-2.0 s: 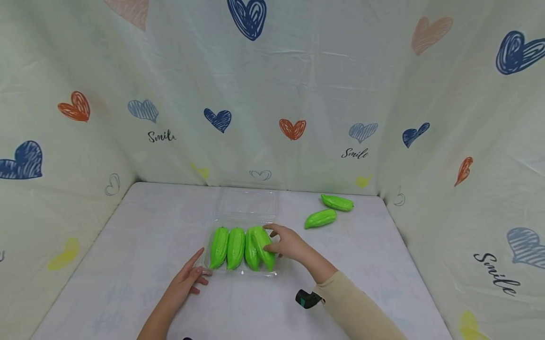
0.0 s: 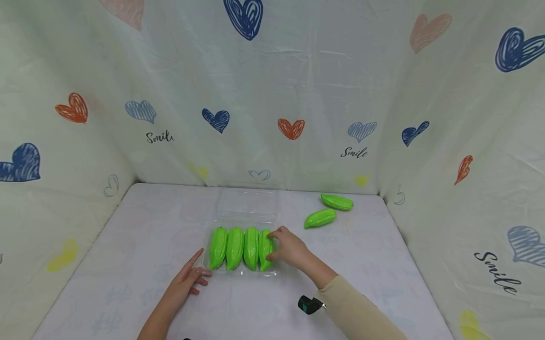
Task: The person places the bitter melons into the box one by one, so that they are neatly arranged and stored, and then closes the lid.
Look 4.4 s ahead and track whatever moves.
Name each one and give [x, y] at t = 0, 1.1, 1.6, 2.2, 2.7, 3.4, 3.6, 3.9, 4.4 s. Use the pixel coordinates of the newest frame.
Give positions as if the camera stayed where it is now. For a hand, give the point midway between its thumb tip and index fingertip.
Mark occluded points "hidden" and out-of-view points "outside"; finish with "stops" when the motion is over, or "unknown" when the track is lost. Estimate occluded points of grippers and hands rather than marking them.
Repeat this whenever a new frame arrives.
green bitter melon: [321, 218] [321, 218] [320, 218] [318, 218] [317, 217] [322, 216] [322, 218] [319, 217] [305, 217]
right hand: [264, 250] [314, 219] [319, 219] [317, 219] [316, 218] [320, 217] [319, 219] [315, 219] [301, 219]

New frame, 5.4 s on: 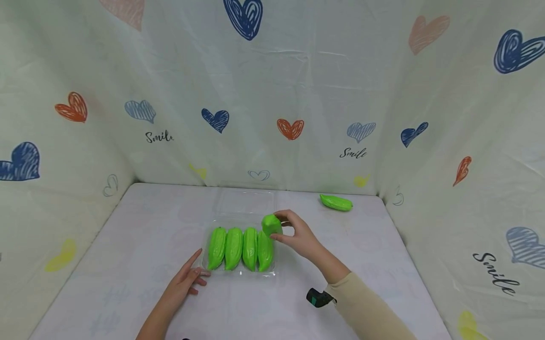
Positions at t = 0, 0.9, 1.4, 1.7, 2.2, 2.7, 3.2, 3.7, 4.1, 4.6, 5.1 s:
green bitter melon: [272, 226] [247, 237] [235, 240] [232, 241] [230, 246] [230, 247] [227, 247] stops
right hand: [268, 227] [245, 227] [232, 229] [229, 231] [225, 235] [223, 238] [220, 247] [217, 244] [218, 242] [239, 235] [262, 229]

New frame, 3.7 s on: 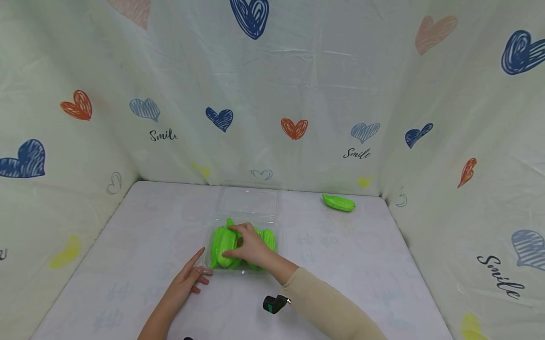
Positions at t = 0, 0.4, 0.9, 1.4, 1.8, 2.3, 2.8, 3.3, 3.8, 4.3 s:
right hand: [220, 243] [221, 241] [242, 234] [265, 229] [288, 223] [312, 221] [329, 212] [332, 207] stops

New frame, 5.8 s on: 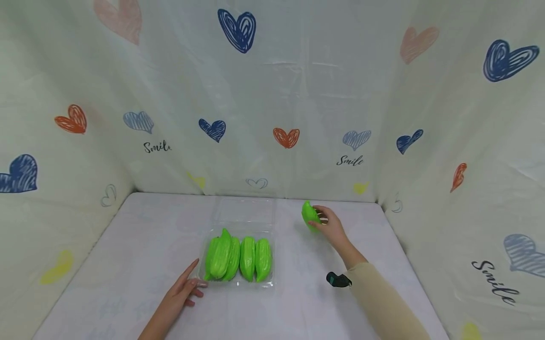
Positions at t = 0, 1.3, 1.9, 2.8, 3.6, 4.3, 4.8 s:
green bitter melon: [311, 216] [278, 232] [260, 245] [246, 253] stops
right hand: [310, 216] [278, 229] [260, 238] [245, 244] stops

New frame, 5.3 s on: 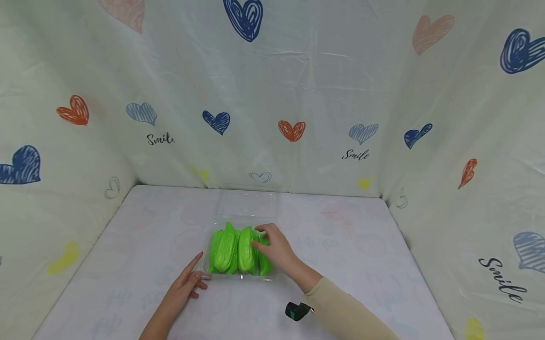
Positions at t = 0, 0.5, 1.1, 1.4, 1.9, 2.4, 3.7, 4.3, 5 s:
right hand: [250, 238] [266, 221] [283, 207] [285, 206] [277, 207] [274, 209] [279, 200] [286, 207] [280, 227]

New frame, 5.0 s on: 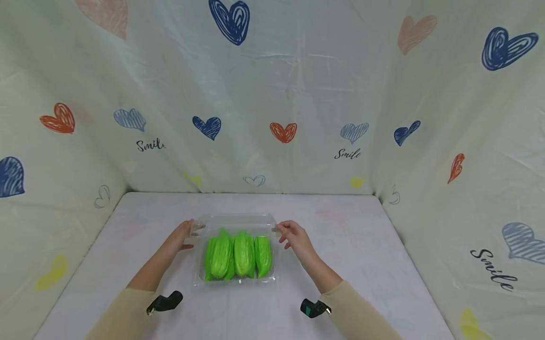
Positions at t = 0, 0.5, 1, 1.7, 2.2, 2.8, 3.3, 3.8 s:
left hand: [192, 223] [184, 236] [183, 263] [188, 278] stops
right hand: [275, 229] [275, 241] [276, 250] [277, 258] [275, 264] stops

